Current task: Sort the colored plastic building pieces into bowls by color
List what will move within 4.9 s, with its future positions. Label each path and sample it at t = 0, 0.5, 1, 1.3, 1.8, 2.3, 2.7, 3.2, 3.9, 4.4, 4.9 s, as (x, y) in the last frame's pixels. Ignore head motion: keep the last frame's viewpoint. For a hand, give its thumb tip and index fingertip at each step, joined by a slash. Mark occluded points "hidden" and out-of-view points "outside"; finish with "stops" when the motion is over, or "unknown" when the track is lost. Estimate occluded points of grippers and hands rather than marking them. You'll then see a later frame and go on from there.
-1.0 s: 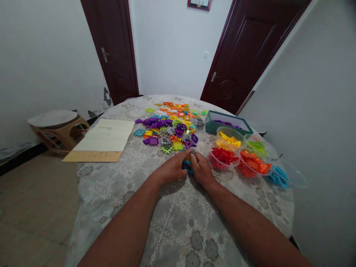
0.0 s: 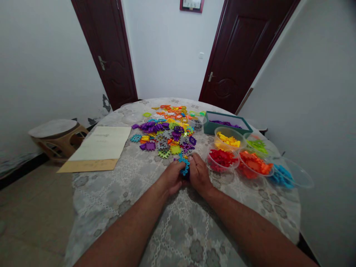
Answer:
blue toothed frame piece: (185, 163) (159, 149) (159, 150) (159, 150) (168, 153) (176, 159) (169, 153) (168, 153) (172, 157) (176, 160) (178, 161)
yellow toothed square piece: hidden hidden hidden hidden (174, 154) (182, 159) (175, 152) (174, 153) (178, 157) (183, 161) (184, 161)
small bunch of purple pieces: (184, 170) (177, 163) (177, 164) (176, 168) (183, 159) (187, 162) (194, 156) (191, 170) hidden hidden hidden
left hand: (190, 163)/(191, 161) (165, 148)/(163, 146) (163, 148)/(162, 146) (163, 147)/(162, 147) (172, 151)/(174, 149) (181, 159)/(182, 155) (173, 151)/(173, 148) (172, 151)/(171, 149) (178, 154)/(178, 151) (184, 161)/(184, 157) (184, 161)/(184, 157)
right hand: (191, 157)/(189, 164) (192, 158)/(190, 151) (184, 166)/(181, 156) (176, 172)/(173, 166) (184, 164)/(184, 151) (184, 167)/(183, 149) (199, 151)/(195, 146) (188, 167)/(184, 165) (220, 134)/(216, 131) (203, 151)/(198, 151) (211, 160)/(206, 154)

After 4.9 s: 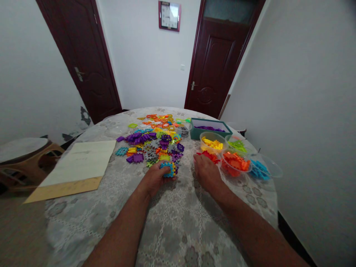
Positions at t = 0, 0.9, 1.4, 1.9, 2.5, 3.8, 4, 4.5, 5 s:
yellow toothed square piece: (173, 169) (177, 173) (169, 168) (170, 166) (170, 165) (167, 166) (165, 165) (167, 163) (187, 149)
gray gear piece: hidden (182, 168) (183, 159) (201, 161) (207, 158) (193, 133) hidden hidden hidden
purple toothed square piece: hidden (180, 175) (175, 165) (176, 165) (176, 164) (173, 165) (174, 165) stops
left hand: (173, 169)/(173, 165) (178, 175)/(179, 168) (169, 168)/(171, 160) (168, 164)/(170, 161) (171, 163)/(170, 159) (166, 162)/(167, 159) (163, 163)/(163, 157) (168, 165)/(168, 158) (170, 166)/(171, 160)
right hand: (199, 165)/(194, 160) (185, 169)/(181, 166) (191, 163)/(186, 159) (201, 159)/(199, 159) (205, 154)/(201, 153) (194, 128)/(191, 126) (191, 125)/(188, 120) (171, 163)/(169, 159) (192, 148)/(191, 149)

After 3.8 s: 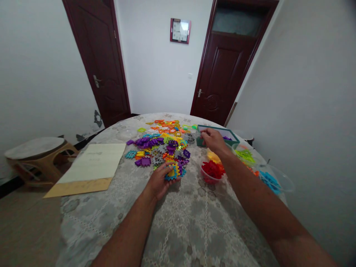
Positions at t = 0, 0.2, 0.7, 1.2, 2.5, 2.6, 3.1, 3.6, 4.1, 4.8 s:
blue toothed frame piece: (171, 173) (169, 172) (172, 174) (173, 175) (175, 174) (174, 173) (177, 173) (201, 173) (270, 169) hidden
yellow toothed square piece: (174, 171) (172, 170) (175, 168) (194, 155) hidden hidden hidden hidden hidden hidden
purple toothed square piece: (180, 171) (181, 171) (182, 172) (183, 173) (209, 140) (220, 129) hidden hidden hidden hidden
left hand: (173, 167)/(174, 164) (171, 168)/(171, 162) (175, 170)/(176, 163) (178, 171)/(178, 166) (180, 170)/(180, 167) (179, 170)/(178, 165) (175, 176)/(181, 163) (179, 178)/(182, 163) (182, 175)/(182, 162) (182, 177)/(185, 166)
right hand: (202, 135)/(199, 133) (198, 132)/(196, 127) (179, 168)/(177, 164) (199, 154)/(198, 156) (213, 142)/(211, 138) (221, 133)/(221, 126) (181, 171)/(180, 168) (205, 170)/(202, 165) (277, 170)/(274, 164) (183, 183)/(177, 181)

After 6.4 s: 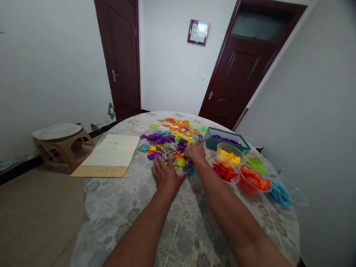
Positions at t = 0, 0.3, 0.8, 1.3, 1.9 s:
bunch of gray, green and purple gear pieces: (183, 162) (181, 162) (181, 165) (185, 171) (190, 168)
left hand: (184, 173)/(169, 157) (185, 176)/(170, 158) (186, 181)/(175, 161) (190, 184)/(180, 158) (187, 170)/(184, 160)
right hand: (189, 145)/(196, 143) (191, 150)/(197, 151) (184, 159)/(183, 158) (189, 162)/(185, 162) (194, 159)/(189, 163)

